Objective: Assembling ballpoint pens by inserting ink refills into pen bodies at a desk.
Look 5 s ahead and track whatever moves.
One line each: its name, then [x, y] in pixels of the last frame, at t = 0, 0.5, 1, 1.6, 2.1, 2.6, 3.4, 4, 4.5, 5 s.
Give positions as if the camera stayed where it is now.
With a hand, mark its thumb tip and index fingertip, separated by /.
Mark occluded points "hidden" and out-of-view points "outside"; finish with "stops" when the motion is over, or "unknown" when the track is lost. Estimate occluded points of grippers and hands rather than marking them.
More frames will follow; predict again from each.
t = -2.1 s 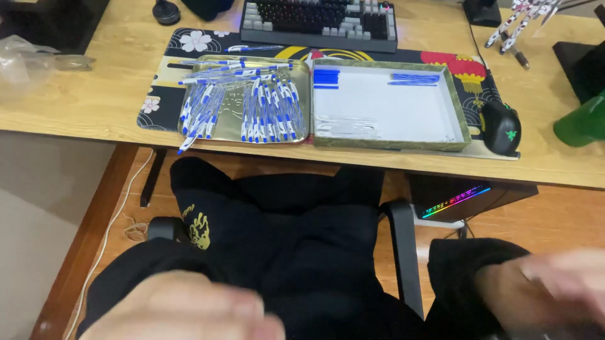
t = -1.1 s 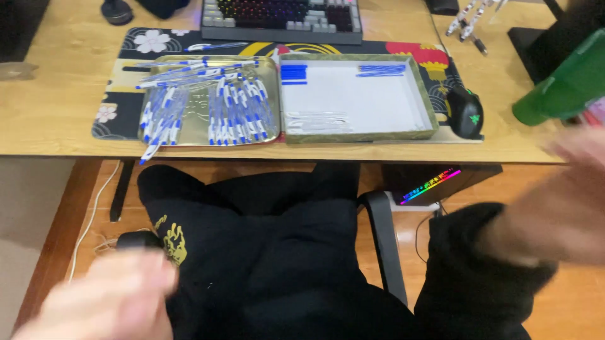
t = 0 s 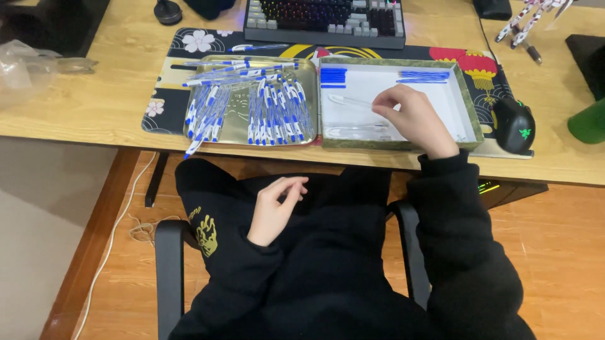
clear pen barrel with white clip: [357, 103] [301, 199] [303, 198] [303, 198] [307, 200] [305, 200] [308, 162] [428, 100] [442, 98] [373, 111]
left hand: [299, 183]/[308, 177] [311, 199]/[319, 195] [312, 200]/[315, 189] [311, 198]/[314, 189] [314, 201]/[318, 195] [313, 201]/[316, 192] [308, 166]/[303, 147] [239, 154]/[241, 141] [242, 160]/[247, 148] [233, 142]/[238, 130]
right hand: [372, 112]/[370, 105] [379, 110]/[377, 116] [446, 136]/[445, 140] [451, 137]/[448, 135] [444, 130]/[452, 132] [454, 132]/[445, 126] [321, 170]/[304, 150] [436, 108]/[436, 111] [451, 105]/[450, 108] [386, 111]/[382, 107]

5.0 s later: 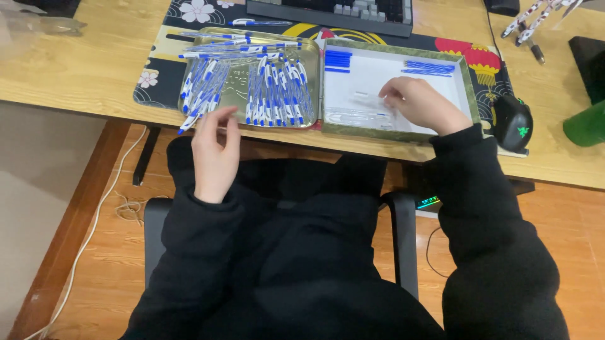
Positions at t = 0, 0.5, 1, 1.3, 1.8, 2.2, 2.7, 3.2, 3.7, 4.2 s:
clear pen barrel with white clip: [374, 100] [353, 106] [352, 108] [358, 107] hidden hidden hidden hidden hidden hidden
blue and white ballpoint pen: [196, 112] [200, 100] [205, 88] [204, 88] [245, 150] [264, 158] [267, 162] [291, 188] [305, 195] [298, 184]
thin blue ink refill: hidden hidden hidden hidden hidden [427, 75] [423, 74] [415, 93] [340, 182] [326, 203]
left hand: [231, 121]/[237, 109] [213, 106]/[211, 104] [206, 86]/[202, 80] [207, 93]/[203, 86] [243, 160]/[243, 144] [264, 170]/[264, 162] [263, 175]/[269, 162] [291, 182]/[295, 173] [305, 189]/[305, 176] [300, 182]/[302, 172]
right hand: [389, 100]/[384, 96] [354, 103]/[351, 101] [353, 99]/[352, 97] [388, 95]/[386, 92] [418, 96]/[422, 93] [417, 92]/[422, 85] [417, 88]/[420, 78] [413, 98]/[417, 96] [343, 182]/[344, 175] [312, 197]/[306, 193]

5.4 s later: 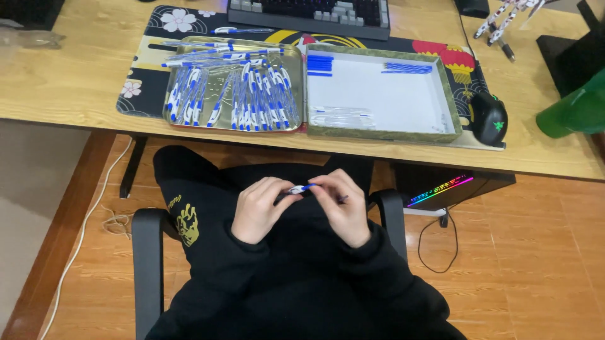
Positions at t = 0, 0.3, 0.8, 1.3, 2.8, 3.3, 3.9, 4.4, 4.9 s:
blue and white ballpoint pen: [291, 192] [294, 194] [296, 194] [299, 197] [300, 197] [280, 187] [310, 175] [305, 125] [372, 61]
thin blue ink refill: [340, 197] [388, 172] [336, 68] [332, 74] [320, 63] [320, 106] [349, 166] [341, 141] [419, 62]
blue pen plunger: [308, 187] [340, 163] [320, 84] [320, 75] hidden [317, 74] stops
left hand: [299, 195]/[295, 189] [300, 198]/[302, 191] [299, 199]/[300, 192] [302, 204]/[305, 196] [301, 206]/[305, 192] [278, 184]/[280, 173] [287, 187]/[289, 179] [298, 193]/[307, 189] [295, 190]/[302, 185]
right hand: [311, 187]/[308, 180] [353, 151]/[353, 145] [333, 88]/[331, 80] [333, 72]/[335, 73] [313, 74]/[318, 64] [300, 111]/[298, 107] [321, 174]/[313, 165] [301, 137]/[292, 126] [377, 62]/[361, 64]

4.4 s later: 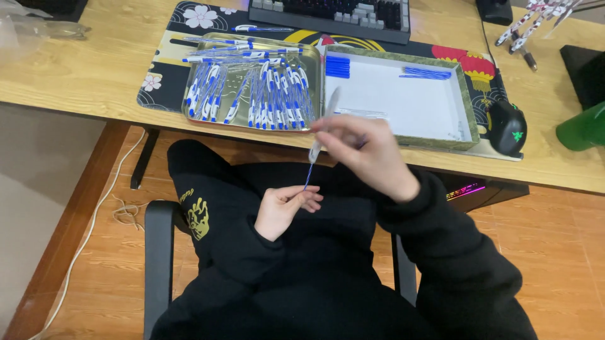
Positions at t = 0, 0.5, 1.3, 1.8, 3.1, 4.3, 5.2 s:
blue and white ballpoint pen: [323, 126] [394, 64] [354, 115] [353, 104] stops
thin blue ink refill: [360, 143] [444, 68] [371, 107] [326, 127] [461, 98] [426, 82] [410, 103]
thin blue ink refill: [308, 178] [302, 171] [299, 170] [300, 165] [303, 162] [420, 79] [425, 81]
left hand: [311, 192]/[319, 189] [307, 190]/[315, 185] [303, 186]/[312, 186] [303, 184]/[310, 182] [308, 186]/[315, 186] [317, 193]/[329, 190] [323, 200]/[333, 203]
right hand: [320, 137]/[312, 126] [401, 65]/[385, 67] [357, 117]/[357, 111] [303, 149]/[300, 140] [446, 101]/[447, 113] [425, 88]/[431, 80] [411, 118]/[417, 115]

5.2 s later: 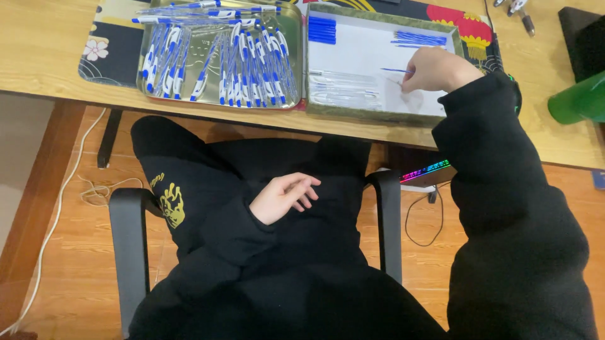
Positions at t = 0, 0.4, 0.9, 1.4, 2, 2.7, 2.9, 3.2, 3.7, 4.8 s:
thin blue ink refill: [402, 72] [450, 95] [433, 75] [411, 63] [419, 56] [455, 123] [408, 146] [399, 145] [370, 150] [330, 171]
blue and white ballpoint pen: [203, 73] [203, 73] [203, 73] [203, 73] [203, 73] [207, 61] [208, 56] [208, 73] [316, 170] [284, 162]
left hand: [309, 183]/[319, 184] [310, 187]/[320, 188] [313, 192]/[322, 190] [306, 190]/[318, 190] [310, 192]/[320, 192] [225, 77]/[217, 64] [219, 78]/[212, 77] [208, 73]/[207, 66] [283, 180]/[287, 169] [288, 170]/[284, 156]
right hand: [401, 90]/[409, 85] [451, 112]/[455, 112] [427, 84]/[424, 80] [409, 66]/[405, 38] [416, 59]/[416, 40] [451, 114]/[429, 122] [406, 137]/[388, 140] [396, 136]/[378, 137] [374, 141]/[351, 152] [321, 168]/[308, 167]

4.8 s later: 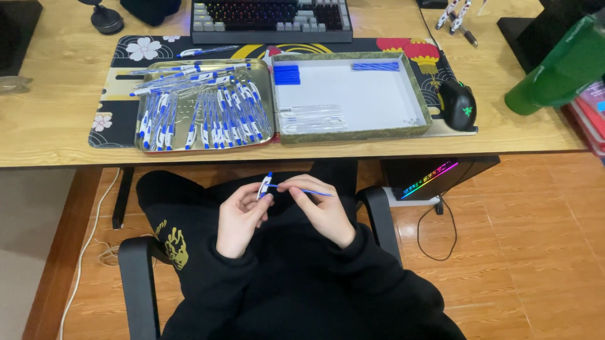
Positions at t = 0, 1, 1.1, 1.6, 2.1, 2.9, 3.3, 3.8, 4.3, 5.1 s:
thin blue ink refill: [301, 190] [289, 202] [300, 199] [313, 178] [309, 190] [358, 153] [303, 81] [280, 89] [277, 87] [275, 87]
blue and white ballpoint pen: [264, 189] [261, 190] [262, 194] [270, 202] [277, 200] [284, 202] stops
blue pen plunger: hidden hidden hidden hidden [288, 190] [315, 144] [290, 87] [287, 96] [283, 91] [283, 89]
left hand: [271, 196]/[268, 186] [263, 193]/[258, 185] [269, 199]/[265, 190] [278, 201]/[273, 193] [283, 205]/[278, 200] [286, 207]/[289, 201] [287, 210]/[291, 199] stops
right hand: [292, 188]/[281, 189] [280, 200]/[268, 194] [285, 196]/[273, 194] [300, 179]/[284, 188] [288, 187]/[280, 187] [328, 151]/[325, 143] [297, 86]/[298, 86] [290, 92]/[294, 92] [285, 87]/[289, 88] [286, 88]/[282, 80]

